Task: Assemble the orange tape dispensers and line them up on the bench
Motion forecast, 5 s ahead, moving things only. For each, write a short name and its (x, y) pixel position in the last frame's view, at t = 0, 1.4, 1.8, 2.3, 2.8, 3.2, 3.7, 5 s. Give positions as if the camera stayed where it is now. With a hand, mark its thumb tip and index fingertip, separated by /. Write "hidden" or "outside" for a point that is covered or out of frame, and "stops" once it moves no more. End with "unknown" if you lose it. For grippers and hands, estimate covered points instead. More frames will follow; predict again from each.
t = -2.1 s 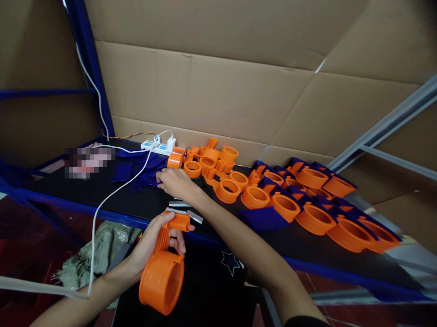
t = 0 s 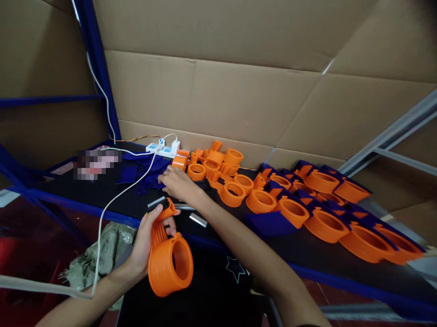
orange tape dispenser body: (169, 253) (166, 274) (164, 281) (168, 282) (187, 267) (188, 257) (178, 263) (187, 262)
curved blue plastic cover: (271, 223) (271, 223) (271, 223) (271, 223) (271, 223) (271, 223) (271, 223) (212, 205)
small blue plastic side cap: hidden (186, 218) (186, 224) (189, 235) (190, 218) (175, 219) (156, 220) (167, 218)
black plastic roller: (163, 203) (170, 214) (173, 219) (177, 228) (176, 216) hidden hidden hidden
left hand: (162, 204)/(177, 210) (176, 213)/(181, 230) (181, 224)/(180, 221) (185, 233)/(184, 226) (169, 227)/(182, 203) (156, 212)/(176, 197) (155, 214)/(184, 210) (173, 217)/(192, 213)
right hand: (164, 186)/(161, 182) (188, 227)/(183, 205) (189, 235)/(185, 210) (193, 242)/(188, 222) (207, 238)/(201, 217) (194, 244)/(191, 246) (241, 235)/(232, 227) (224, 217)/(222, 207)

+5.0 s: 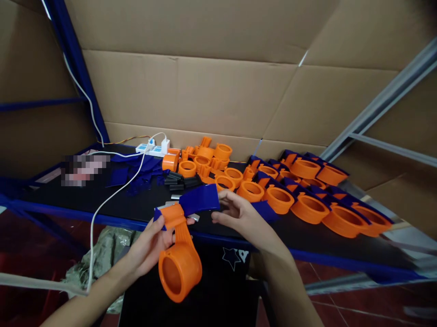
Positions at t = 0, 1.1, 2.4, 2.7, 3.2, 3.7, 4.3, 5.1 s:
orange tape dispenser body: (179, 256) (177, 241) (169, 242) (174, 242) (265, 148) (245, 164) stops
orange tape dispenser body: (221, 152) (221, 152) (221, 152) (221, 152) (221, 152) (221, 152) (224, 144) (160, 241)
curved blue plastic cover: (199, 199) (181, 216) (189, 243) (181, 227) (268, 135) (245, 156) (250, 154) (250, 154)
small blue plastic side cap: (158, 216) (151, 215) (155, 257) (144, 225) (247, 134) hidden hidden hidden
left hand: (164, 214)/(183, 209) (159, 208)/(165, 202) (171, 266)/(164, 214) (156, 220)/(155, 199) (173, 217)/(187, 204) (182, 230)/(200, 231) (185, 229)/(200, 233) (160, 202)/(170, 204)
right hand: (211, 209)/(210, 200) (192, 232)/(180, 206) (185, 224)/(190, 224) (182, 252)/(176, 227) (270, 141)/(271, 138) (246, 151)/(248, 146) (226, 149)/(228, 135) (210, 208)/(204, 205)

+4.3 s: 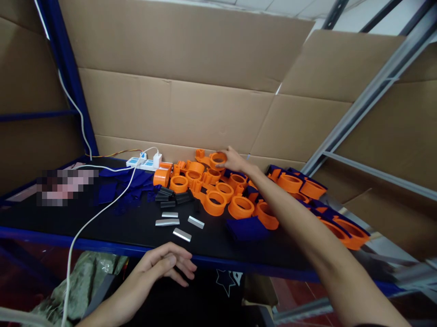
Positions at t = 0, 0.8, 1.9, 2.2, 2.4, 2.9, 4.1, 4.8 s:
orange tape dispenser body: (214, 160) (148, 268) (164, 276) (166, 274) (166, 275) (159, 270) (162, 285) (150, 284)
black plastic roller: hidden hidden hidden hidden hidden (200, 202) (160, 229) (146, 225)
serrated metal blade: (196, 222) (193, 221) (195, 229) (190, 230) (185, 233) (171, 224) (157, 224) hidden
left hand: (176, 252)/(192, 256) (150, 222)/(161, 223) (173, 237)/(179, 234) (175, 241)/(179, 235) (176, 241)/(180, 236) (169, 233)/(173, 227) (162, 231)/(168, 235) (143, 222)/(157, 230)
right hand: (217, 165)/(218, 151) (202, 226)/(196, 223) (190, 230)/(190, 226) (186, 231)/(184, 232) (183, 234)/(180, 236) (199, 211)/(197, 203) (179, 244)/(162, 243) (173, 236)/(175, 227)

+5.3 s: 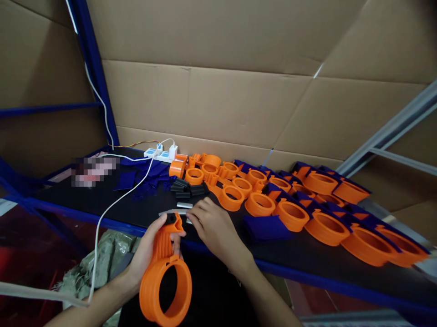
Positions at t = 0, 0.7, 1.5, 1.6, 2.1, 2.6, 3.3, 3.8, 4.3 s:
orange tape dispenser body: (165, 278) (164, 264) (171, 280) (171, 281) (167, 287) (167, 282) (164, 288) (162, 295) (180, 294)
small blue plastic side cap: hidden hidden hidden hidden (199, 219) (196, 224) (186, 233) (188, 235) (193, 226)
black plastic roller: (170, 219) (155, 212) (170, 226) (172, 228) (172, 228) (173, 225) (174, 227) (175, 229) (178, 227)
left hand: (166, 214)/(181, 229) (151, 207)/(170, 211) (175, 219)/(175, 218) (178, 221)/(177, 220) (178, 220)/(181, 222) (177, 217)/(181, 216) (178, 220)/(182, 224) (182, 236)/(180, 228) (171, 236)/(185, 216)
right hand: (187, 211)/(186, 212) (167, 182)/(164, 179) (198, 219)/(186, 203) (197, 222)/(185, 207) (199, 228)/(193, 202) (197, 231)/(190, 205) (191, 242)/(181, 221) (192, 246)/(185, 223) (194, 238)/(191, 209)

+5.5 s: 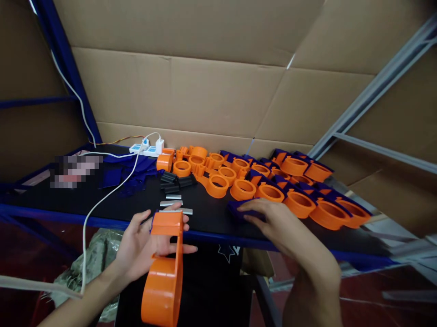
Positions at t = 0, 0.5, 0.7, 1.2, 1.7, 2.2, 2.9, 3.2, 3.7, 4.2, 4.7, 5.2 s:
orange tape dispenser body: (164, 271) (188, 274) (187, 268) (189, 230) (189, 241) (182, 235) (181, 236) (182, 237) (171, 236) (172, 243) (176, 235) (272, 157)
curved blue plastic cover: (242, 209) (243, 207) (242, 197) (211, 196) (182, 200) (188, 209) (183, 215) (185, 215) (187, 239) (189, 245) (178, 218) (276, 146)
small blue plastic side cap: (152, 223) (157, 226) (157, 221) (166, 231) (165, 219) (160, 215) (158, 213) (158, 214) (157, 258) (159, 266) (143, 218) (261, 142)
serrated metal blade: hidden hidden hidden (155, 218) hidden hidden hidden hidden (147, 236) (150, 243) hidden hidden
left hand: (153, 208)/(176, 202) (157, 217)/(176, 207) (160, 215)/(173, 208) (169, 227)/(163, 202) (170, 215)/(172, 203) (164, 209)/(164, 194) (162, 209)/(164, 196) (162, 212)/(162, 197) (175, 256)/(160, 210) (178, 265)/(170, 216) (156, 212)/(153, 195) (174, 217)/(185, 211)
right hand: (243, 215)/(235, 211) (246, 209)/(241, 210) (245, 195)/(245, 196) (227, 184)/(227, 189) (191, 209)/(179, 202) (193, 213)/(187, 189) (178, 224)/(175, 199) (178, 223)/(175, 202) (179, 225)/(185, 222) (182, 229)/(190, 223) (180, 238)/(172, 212) (277, 151)/(284, 148)

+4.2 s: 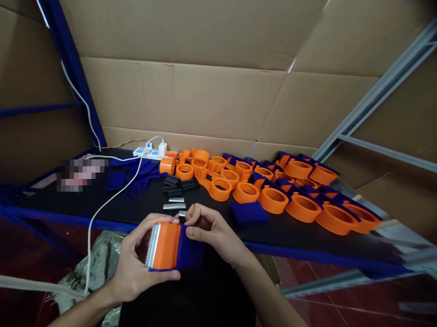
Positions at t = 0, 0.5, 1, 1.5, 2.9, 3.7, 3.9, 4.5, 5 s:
orange tape dispenser body: (174, 247) (178, 239) (274, 161) (278, 165) stops
orange tape dispenser body: (216, 163) (216, 163) (216, 163) (216, 163) (169, 211) (169, 249) (171, 260) (174, 269) (163, 263)
curved blue plastic cover: (191, 249) (180, 222) (278, 150) (280, 154) stops
small blue plastic side cap: (161, 270) (145, 221) (263, 146) hidden hidden hidden hidden hidden hidden
serrated metal blade: hidden hidden (187, 214) (187, 214) hidden (190, 203) (184, 208) (180, 214) (173, 206)
left hand: (180, 269)/(172, 220) (158, 215)/(155, 199) (176, 221)/(187, 215) (178, 225)/(190, 227) (153, 209)/(160, 193) (169, 212)/(173, 205) (178, 219)/(181, 211) (183, 225)/(187, 221) (171, 216)/(176, 210)
right hand: (185, 232)/(192, 227) (183, 242)/(174, 216) (279, 154)/(287, 152) (279, 155)/(285, 154) (193, 221)/(194, 219) (197, 203)/(196, 207) (192, 207)/(194, 211) (188, 214)/(194, 216) (182, 194)/(175, 191)

